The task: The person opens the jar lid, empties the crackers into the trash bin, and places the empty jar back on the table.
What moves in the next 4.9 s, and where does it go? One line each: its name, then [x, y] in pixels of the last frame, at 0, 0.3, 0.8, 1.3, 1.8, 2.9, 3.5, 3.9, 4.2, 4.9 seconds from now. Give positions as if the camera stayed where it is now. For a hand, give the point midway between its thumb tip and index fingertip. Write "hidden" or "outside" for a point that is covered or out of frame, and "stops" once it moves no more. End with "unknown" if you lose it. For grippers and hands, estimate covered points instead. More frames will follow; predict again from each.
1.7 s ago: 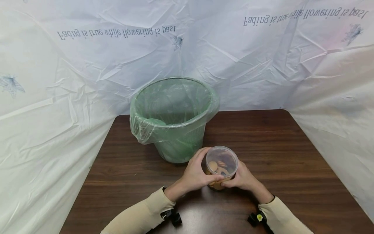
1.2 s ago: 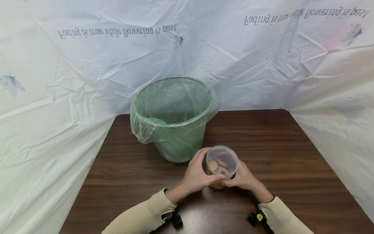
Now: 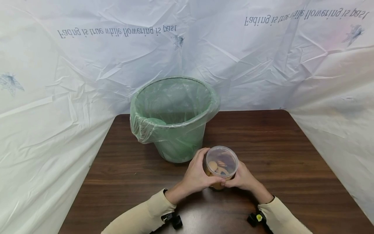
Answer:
left hand: [220, 165] [219, 163] [218, 158] [217, 156] [217, 155] [217, 158] stops

